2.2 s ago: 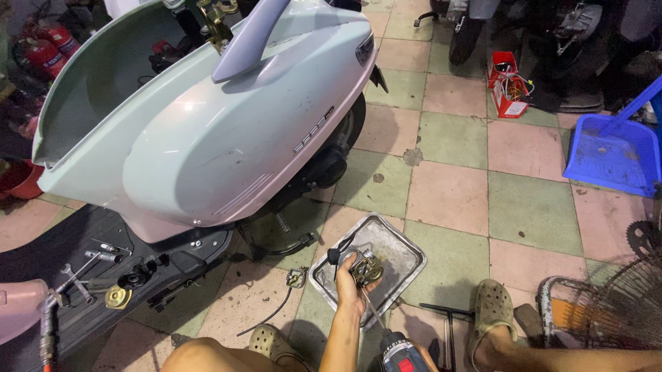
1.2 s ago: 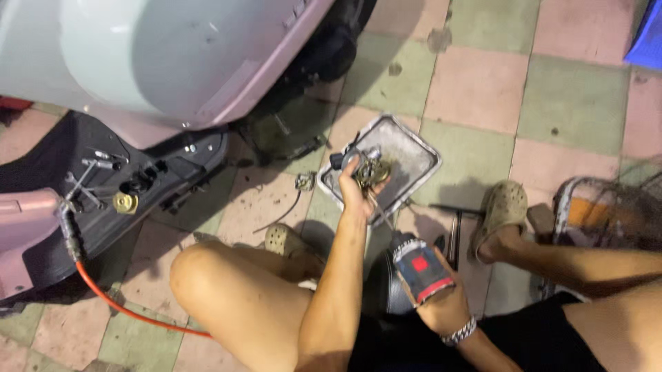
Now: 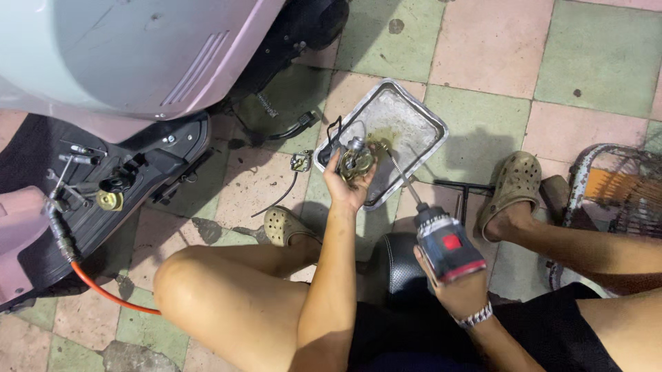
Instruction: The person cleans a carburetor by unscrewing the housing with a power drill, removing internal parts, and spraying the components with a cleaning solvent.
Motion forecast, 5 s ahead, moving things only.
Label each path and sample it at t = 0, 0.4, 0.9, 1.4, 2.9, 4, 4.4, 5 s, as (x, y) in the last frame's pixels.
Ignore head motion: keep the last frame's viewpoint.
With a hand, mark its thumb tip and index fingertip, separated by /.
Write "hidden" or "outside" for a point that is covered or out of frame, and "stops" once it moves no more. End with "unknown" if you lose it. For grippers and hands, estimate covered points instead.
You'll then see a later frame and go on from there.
cordless power drill: (447, 244) (435, 212) (442, 212) (431, 245) (429, 251) (452, 244) stops
metal carburetor body: (354, 159) (372, 171) (371, 166) (366, 161) (361, 163) (365, 165) (363, 164) (349, 165)
brass-colored metal bracket: (357, 165) (371, 189) (369, 174) (371, 170) (366, 172) (369, 175) (367, 173) (356, 174)
left hand: (337, 152)/(359, 146) (353, 167)/(376, 162) (355, 159)/(374, 156) (353, 148)/(375, 152) (353, 155)/(367, 154) (350, 159)/(364, 156) (349, 160)/(364, 158) (335, 157)/(347, 155)
right hand: (420, 262)/(418, 248) (413, 226)/(420, 221) (420, 227)/(427, 223) (408, 257)/(421, 231) (416, 263)/(422, 230) (416, 260)/(421, 260) (415, 262)/(419, 262) (419, 258)/(414, 251)

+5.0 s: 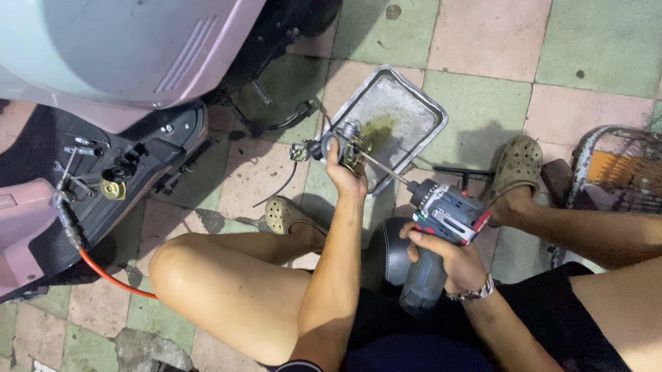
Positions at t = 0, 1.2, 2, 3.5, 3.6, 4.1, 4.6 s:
cordless power drill: (446, 217) (452, 209) (444, 230) (431, 218) (420, 221) (407, 240) (400, 242)
metal carburetor body: (345, 146) (314, 195) hidden (335, 213) (344, 220) (362, 222) (370, 225)
brass-colored metal bracket: (353, 155) hidden hidden hidden hidden (368, 227) (375, 230)
left hand: (331, 139)/(343, 137) (328, 197)/(296, 198) (383, 219)/(394, 176) (331, 200)/(311, 204) (334, 205)/(332, 211) (351, 211)/(353, 216) (357, 210)/(346, 217)
right hand: (414, 234)/(410, 228) (417, 226)/(416, 214) (413, 252)/(408, 237) (419, 243)/(420, 233) (414, 245)/(415, 238) (408, 261)/(416, 229) (406, 263)/(407, 241)

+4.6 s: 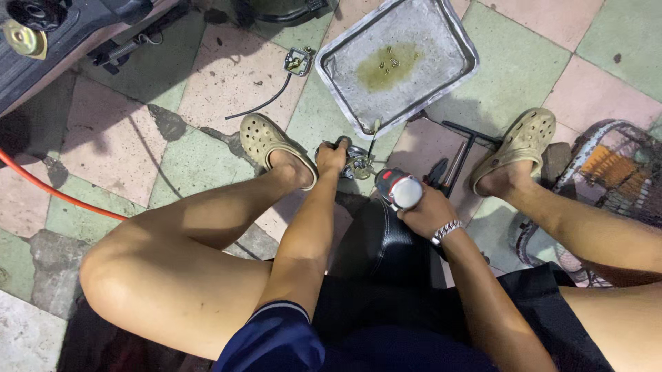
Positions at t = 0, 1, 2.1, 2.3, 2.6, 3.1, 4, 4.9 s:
cordless power drill: (398, 189) (398, 180) (414, 181) (424, 180) (434, 175) (413, 189) (385, 212) (386, 212)
metal carburetor body: (355, 161) (358, 155) (346, 159) (340, 156) (341, 157) (354, 158) stops
brass-colored metal bracket: (359, 168) hidden (335, 159) (322, 164) (326, 164) (354, 162) hidden hidden
left hand: (346, 141)/(330, 146) (368, 175)/(345, 145) (330, 151)/(334, 158) (315, 151)/(336, 152) (317, 155)/(334, 156) (359, 166)/(353, 144) (373, 172)/(351, 147) (374, 173)/(351, 148)
right hand: (400, 213)/(406, 190) (399, 207)/(407, 196) (408, 207)/(413, 191) (418, 203)/(423, 190) (422, 201)/(430, 188) (414, 213)/(419, 184) (402, 231)/(396, 192) (400, 227)/(396, 192)

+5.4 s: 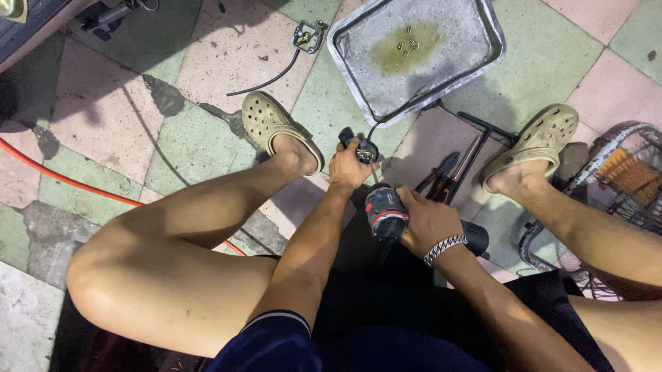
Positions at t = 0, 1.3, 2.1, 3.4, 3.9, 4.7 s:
cordless power drill: (387, 212) (398, 190) (394, 191) (441, 124) (455, 143) (462, 149)
metal carburetor body: (363, 149) (360, 139) (356, 138) (352, 138) (345, 148) (401, 132)
brass-colored metal bracket: hidden hidden hidden hidden (344, 146) (351, 124)
left hand: (377, 166)/(356, 139) (376, 160)/(358, 137) (371, 154)/(351, 130) (366, 153)/(348, 134) (358, 156)/(347, 138) (350, 119)/(351, 96)
right hand: (393, 222)/(398, 194) (403, 220)/(404, 175) (399, 215)/(401, 175) (442, 144)/(463, 109) (416, 147)/(442, 126) (426, 118)/(408, 115)

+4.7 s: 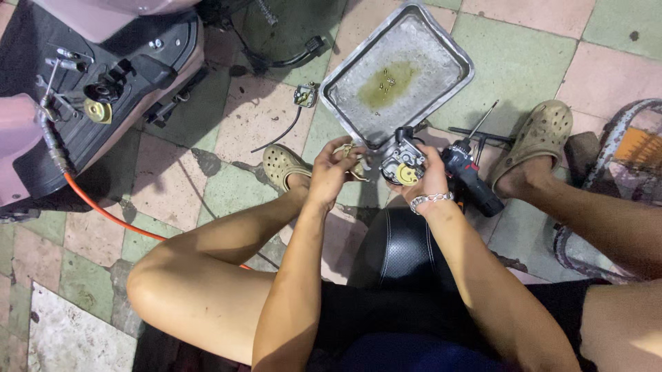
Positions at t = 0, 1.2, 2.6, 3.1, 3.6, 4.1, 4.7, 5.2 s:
cordless power drill: (465, 168) (465, 168) (465, 168) (457, 168) (522, 206) (486, 281) (478, 282) (467, 292)
metal carburetor body: (402, 161) (343, 174) (363, 181) (367, 180) (376, 170) (361, 160) (363, 161) (366, 169)
brass-colored metal bracket: (351, 160) (123, 134) (78, 127) stops
left hand: (354, 157)/(352, 139) (123, 133)/(124, 130) (338, 164)/(372, 161) (340, 158)/(375, 158) (350, 150)/(379, 147) (337, 144)/(367, 140) (339, 144)/(369, 141) (356, 156)/(364, 149)
right hand: (421, 146)/(405, 146) (352, 153)/(331, 156) (401, 149)/(423, 140) (457, 188)/(473, 167) (462, 222)/(472, 201) (441, 289)/(446, 275) (435, 290)/(442, 274) (454, 307)/(457, 283)

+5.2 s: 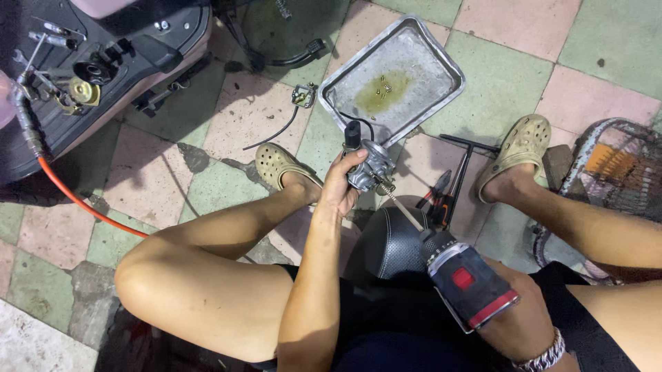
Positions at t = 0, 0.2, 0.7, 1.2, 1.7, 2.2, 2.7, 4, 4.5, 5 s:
cordless power drill: (468, 281) (476, 284) (490, 283) (485, 282) (470, 187) (448, 149) (452, 180) (464, 184) stops
metal carburetor body: (368, 165) (371, 165) (374, 171) (370, 167) (358, 168) (358, 161) (385, 174) (390, 189) (392, 207) (391, 213)
left hand: (360, 152)/(367, 146) (362, 152)/(368, 145) (368, 157)/(374, 149) (356, 152)/(375, 149) (342, 152)/(364, 150) (342, 148)/(361, 145) (366, 157)/(389, 155) (370, 187)/(353, 145) (387, 218)/(385, 187) (392, 240)/(384, 199)
right hand: (455, 296)/(457, 274) (441, 293)/(443, 276) (446, 292)/(455, 281) (444, 295)/(452, 282) (431, 205)/(436, 200) (422, 173)/(427, 166) (406, 195)/(414, 181) (420, 204)/(422, 186) (417, 216)/(414, 193) (417, 221)/(420, 199)

